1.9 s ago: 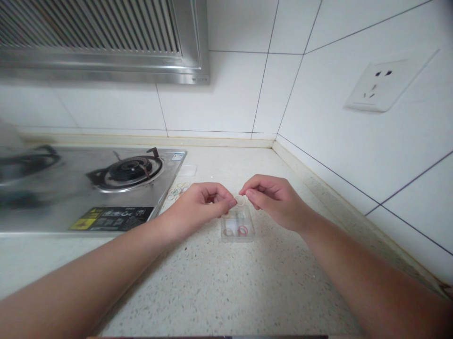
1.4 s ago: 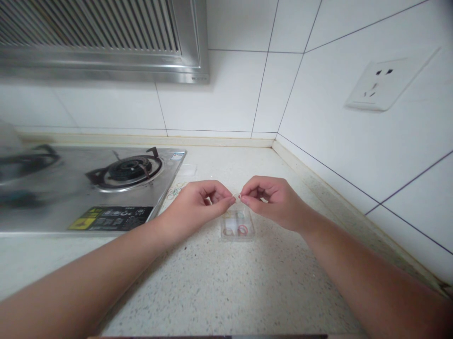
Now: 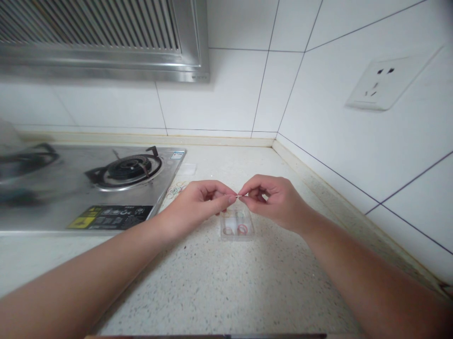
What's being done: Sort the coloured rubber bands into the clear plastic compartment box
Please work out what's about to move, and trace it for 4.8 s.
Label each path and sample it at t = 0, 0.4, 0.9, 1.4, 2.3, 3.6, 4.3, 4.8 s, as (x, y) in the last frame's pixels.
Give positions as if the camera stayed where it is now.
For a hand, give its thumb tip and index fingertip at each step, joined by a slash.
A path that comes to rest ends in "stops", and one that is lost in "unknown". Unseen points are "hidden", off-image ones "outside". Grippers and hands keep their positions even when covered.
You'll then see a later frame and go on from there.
whitish rubber band: hidden hidden hidden hidden hidden hidden (195, 188) (234, 194)
left hand: (238, 197)/(237, 201) (239, 198)/(238, 202) (238, 199)/(237, 203) (238, 200)/(237, 200) (226, 222)/(224, 227) unknown

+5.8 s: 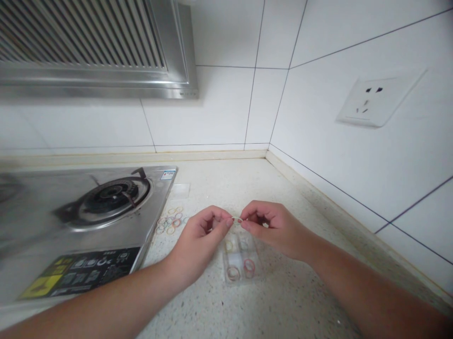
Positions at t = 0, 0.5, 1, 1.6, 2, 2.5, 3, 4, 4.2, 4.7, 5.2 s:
clear plastic compartment box: (241, 258) (241, 258) (241, 258) (241, 258) (241, 258) (241, 244) (241, 238) stops
whitish rubber band: (236, 218) (241, 217) (246, 214) (249, 213) (252, 214) (248, 207) (245, 208) (246, 209) (247, 208) (249, 209) (251, 216)
left hand: (234, 220)/(232, 224) (231, 215)/(230, 227) (230, 214)/(230, 226) (229, 217)/(231, 227) (239, 244)/(236, 226) (240, 268)/(237, 215) (234, 235)/(233, 218) (230, 240)/(235, 221) stops
right hand: (241, 224)/(242, 226) (243, 220)/(242, 222) (247, 217)/(248, 220) (247, 215)/(250, 219) (248, 212)/(248, 217) (246, 206)/(248, 211) (244, 213)/(247, 215) (245, 210)/(248, 215) (246, 214)/(249, 214) (245, 209)/(246, 213) (246, 216)/(247, 215)

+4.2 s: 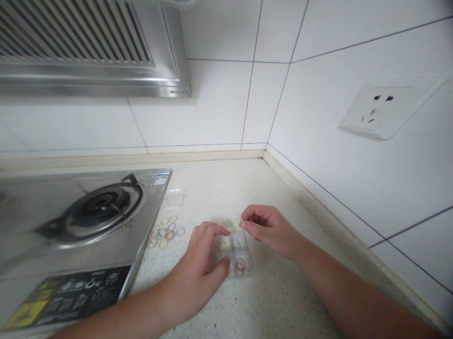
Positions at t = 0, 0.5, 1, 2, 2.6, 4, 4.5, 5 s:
clear plastic compartment box: (234, 253) (234, 253) (234, 254) (234, 253) (231, 240) stops
whitish rubber band: (241, 222) (243, 224) (245, 231) (238, 238) hidden hidden hidden hidden
left hand: (222, 258)/(229, 238) (222, 259)/(230, 239) (222, 260)/(229, 238) (219, 257)/(220, 229) (222, 262)/(229, 225) (168, 231)/(167, 234) (168, 224)/(166, 226) (169, 225)/(167, 225)
right hand: (240, 229)/(243, 229) (239, 225)/(240, 227) (240, 232)/(241, 231) (239, 240)/(240, 241) (237, 223)/(237, 227) (239, 222)/(233, 214) stops

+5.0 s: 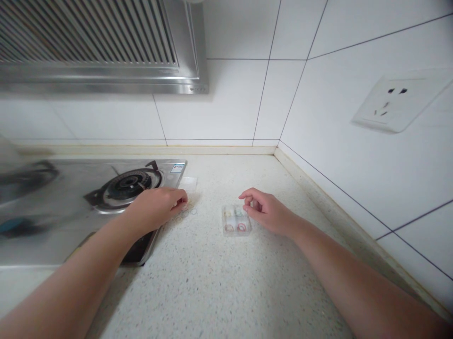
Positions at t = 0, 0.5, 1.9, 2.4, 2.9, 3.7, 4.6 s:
pink rubber band: hidden (219, 212) (230, 219) (228, 217) (231, 220) (238, 210) (239, 206)
left hand: (184, 204)/(182, 205) (220, 209)/(218, 212) (230, 222)/(225, 226) (229, 218)/(224, 224) (230, 220)/(224, 225) (229, 223)/(225, 227) (230, 226)/(224, 230)
right hand: (246, 209)/(241, 201) (245, 208)/(239, 203) (235, 219)/(237, 222) (239, 212)/(238, 214) (234, 223)/(236, 225) (240, 210)/(241, 213) (242, 208)/(243, 211)

